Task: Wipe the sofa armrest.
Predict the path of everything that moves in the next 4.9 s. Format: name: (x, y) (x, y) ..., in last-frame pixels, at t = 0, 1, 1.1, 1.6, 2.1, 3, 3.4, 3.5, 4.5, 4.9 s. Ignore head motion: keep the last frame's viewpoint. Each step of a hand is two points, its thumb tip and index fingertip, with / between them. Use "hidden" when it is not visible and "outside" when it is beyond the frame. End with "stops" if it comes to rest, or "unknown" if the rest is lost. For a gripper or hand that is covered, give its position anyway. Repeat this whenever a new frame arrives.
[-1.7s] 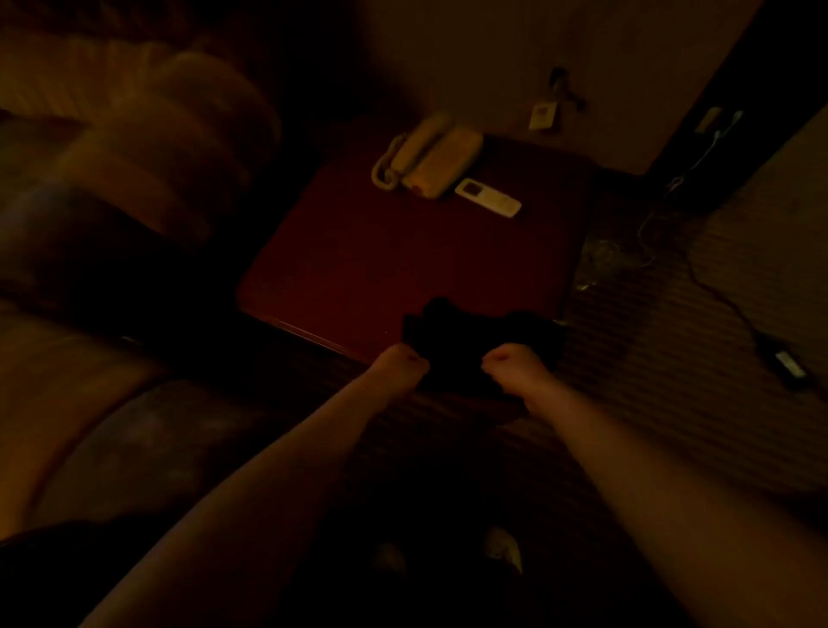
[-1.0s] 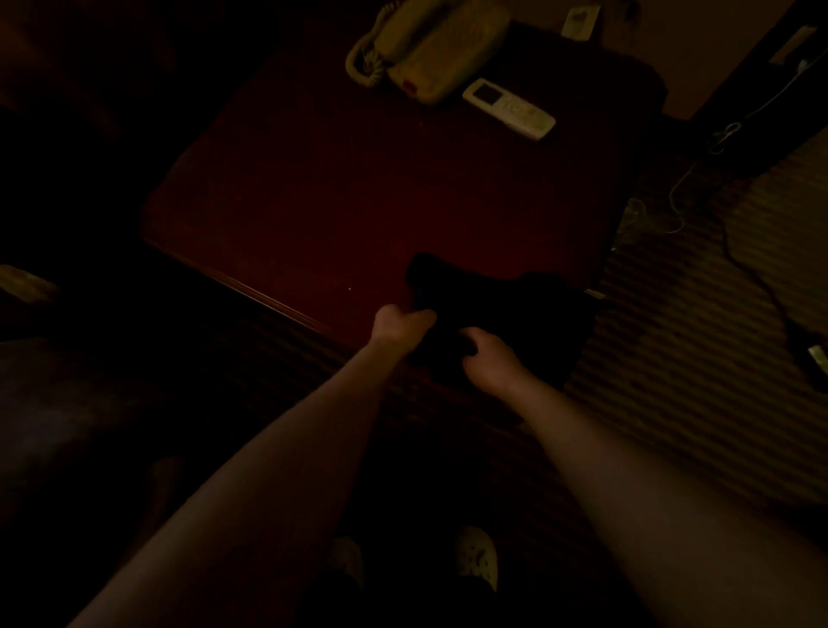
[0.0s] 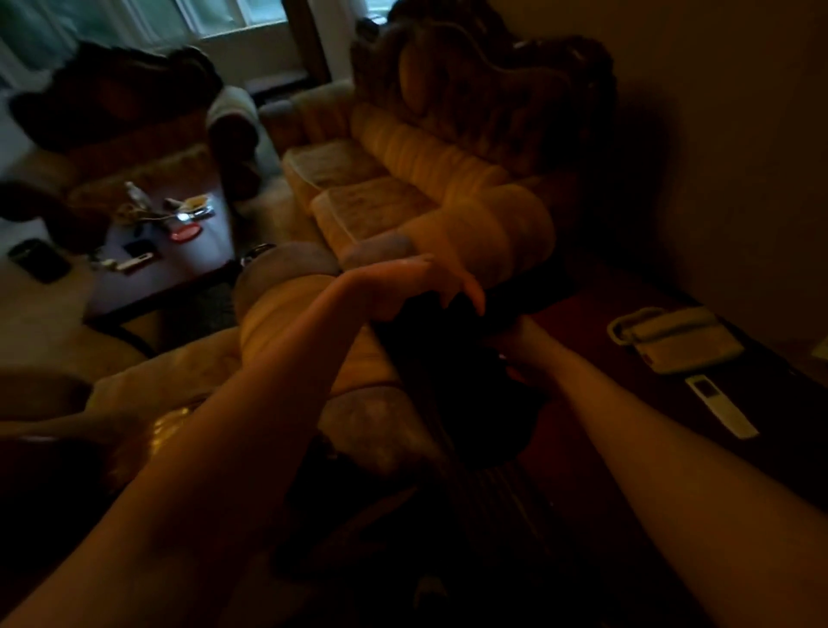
dark cloth rag: (459, 373) (247, 254) (233, 261) (232, 269) (223, 301) (220, 276) (223, 281) (236, 276) (209, 302) (253, 317)
left hand: (454, 296)/(478, 307) (241, 266)/(222, 259) (228, 267)/(198, 256) (177, 286)/(167, 284) (187, 289)/(114, 240) (117, 303)/(129, 297) (182, 281)/(188, 251) (190, 280)/(191, 247) (166, 302)/(160, 303) (222, 293)/(230, 287)
right hand: (473, 337)/(474, 321) (238, 219)/(244, 206) (225, 226)/(226, 212) (216, 240)/(231, 232) (202, 297)/(189, 296) (194, 266)/(193, 263) (190, 241)/(189, 230) (197, 247)/(201, 258) (201, 269)/(178, 301) (233, 308)/(219, 319)

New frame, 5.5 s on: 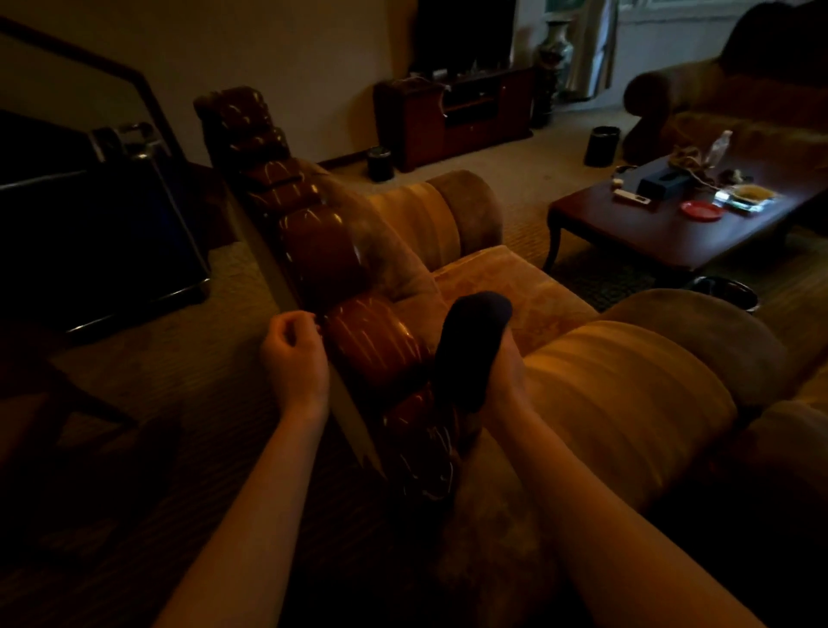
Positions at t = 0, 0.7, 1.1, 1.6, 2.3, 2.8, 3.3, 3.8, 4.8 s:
dark cloth rag: (468, 350) (400, 354) (397, 339) (389, 325) (379, 326) (389, 347) (390, 354) (399, 341) (435, 391)
left hand: (303, 314)/(315, 315) (314, 342)/(320, 331) (303, 329)/(313, 321) (275, 330)/(291, 331) (278, 342)/(294, 341) (284, 347)/(302, 348) (319, 347)/(326, 334) (347, 324)/(348, 305) (353, 341)/(336, 320)
right hand: (489, 316)/(465, 314) (371, 339)/(381, 308) (391, 307)/(392, 291) (318, 330)/(328, 309) (323, 343)/(315, 318) (333, 375)/(331, 342) (382, 318)/(395, 291) (396, 303)/(394, 289) (437, 394)/(433, 375)

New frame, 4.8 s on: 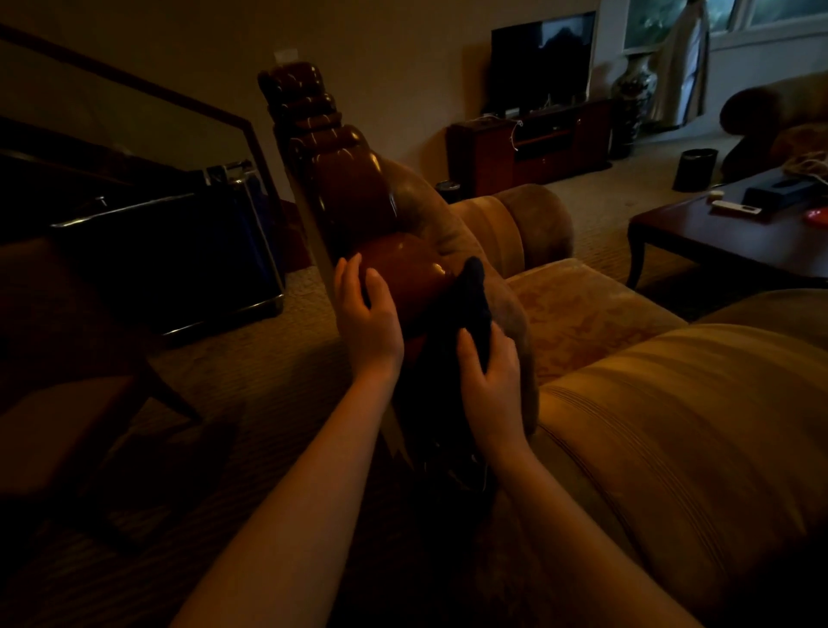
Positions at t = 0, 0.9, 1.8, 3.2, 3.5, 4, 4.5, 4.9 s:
dark cloth rag: (461, 334) (464, 341) (475, 372) (436, 384) (434, 374) (435, 377) (447, 365) (473, 420)
left hand: (367, 268)/(353, 251) (365, 269)/(355, 251) (360, 266)/(351, 248) (327, 359)/(353, 347) (329, 356)/(354, 345) (333, 372)/(335, 349) (368, 392)/(375, 368) (389, 406)/(387, 381)
right hand: (461, 334)/(460, 319) (477, 302)/(466, 326) (482, 368)/(475, 358) (410, 432)/(396, 413) (383, 410)/(368, 377) (394, 409)/(382, 385) (453, 358)/(468, 316) (493, 412)/(496, 382)

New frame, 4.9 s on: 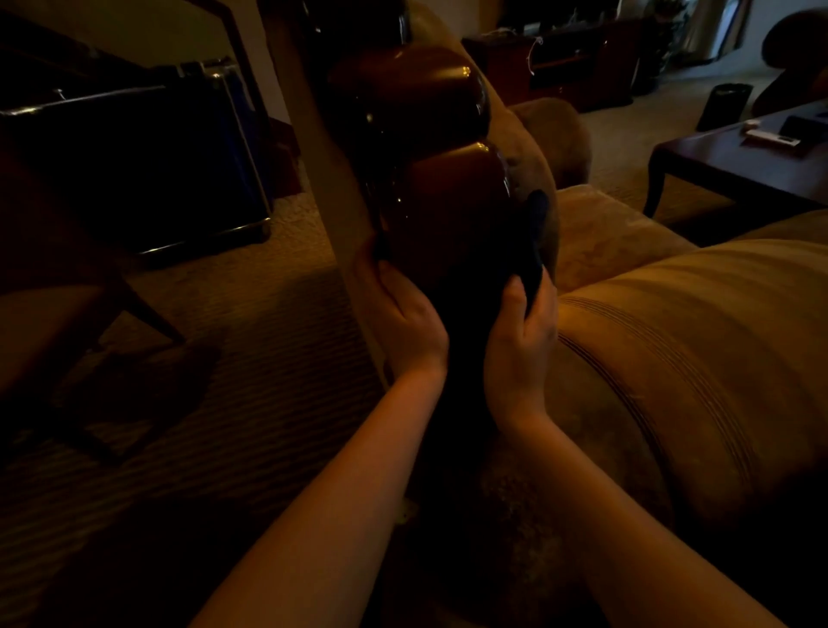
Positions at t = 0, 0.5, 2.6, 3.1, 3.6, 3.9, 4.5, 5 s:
dark cloth rag: (486, 293) (485, 342) (470, 336) (466, 340) (470, 344) (485, 382) (462, 412) (455, 399)
left hand: (383, 262)/(380, 242) (377, 266)/(381, 249) (389, 280)/(402, 266) (392, 291)/(383, 275) (394, 291)/(386, 268) (402, 329)/(410, 326) (409, 411)/(413, 403) (411, 369)/(401, 337)
right hand: (514, 278)/(518, 250) (513, 318)/(499, 310) (518, 290)/(501, 278) (513, 289)/(501, 273) (515, 299)/(494, 305) (519, 346)/(502, 352) (470, 401)/(476, 388) (442, 394)/(461, 365)

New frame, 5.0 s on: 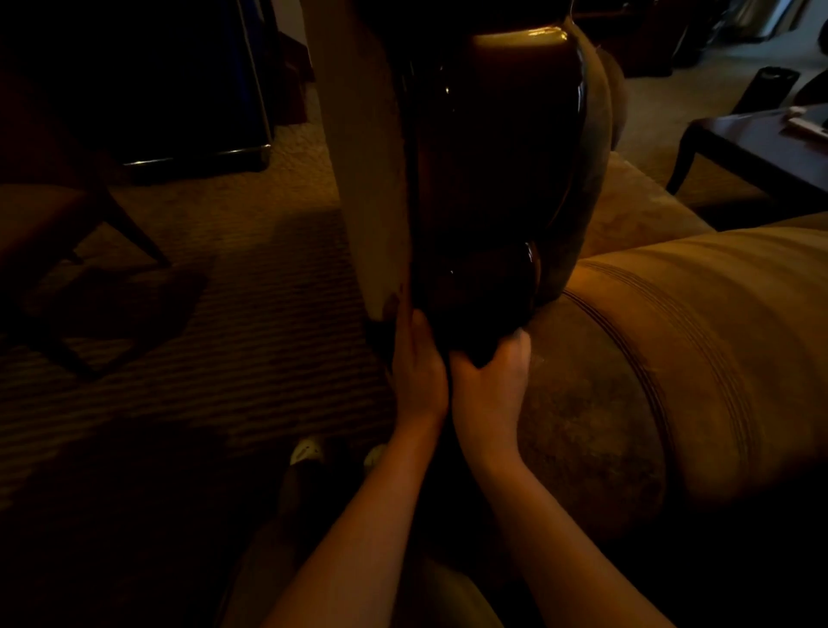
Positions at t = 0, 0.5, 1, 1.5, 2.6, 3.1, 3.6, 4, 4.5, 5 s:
dark cloth rag: (466, 344) (483, 284) (482, 351) (484, 353) (517, 59) outside (487, 19) (503, 14) outside (484, 0)
left hand: (423, 307)/(415, 271) (404, 286)/(394, 248) (450, 364)/(431, 326) (442, 355)/(442, 344) outside outside outside outside outside outside
right hand: (453, 337)/(479, 308) (511, 262)/(528, 247) (538, 333)/(538, 322) (526, 318)/(522, 307) outside outside outside outside outside (354, 35)/outside

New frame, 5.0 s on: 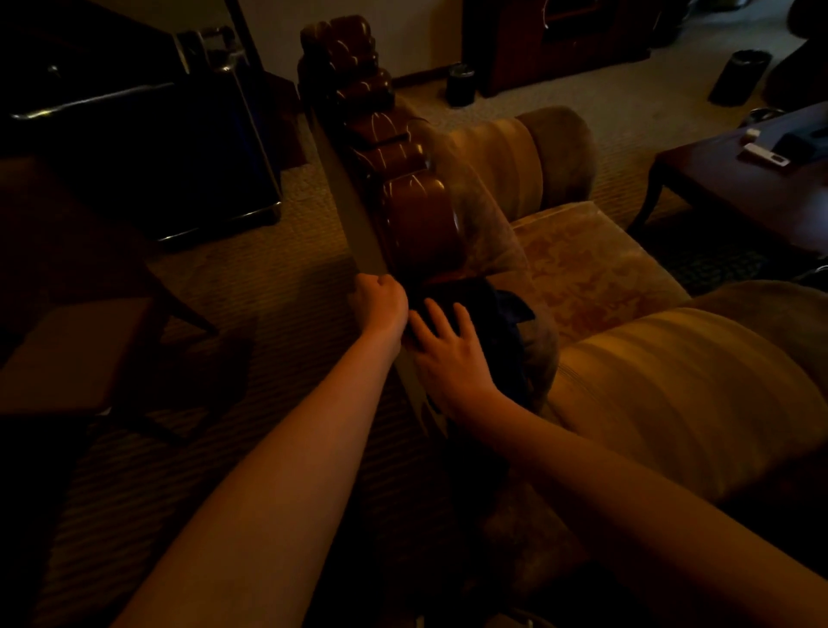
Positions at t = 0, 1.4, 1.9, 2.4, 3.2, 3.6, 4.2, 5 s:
dark cloth rag: (476, 337) (528, 429) (521, 428) (514, 427) (507, 459) (516, 452) (447, 438) (510, 404)
left hand: (378, 276)/(382, 282) (561, 393)/(565, 365) unknown
right hand: (412, 366)/(396, 328) (554, 408)/(539, 397) unknown

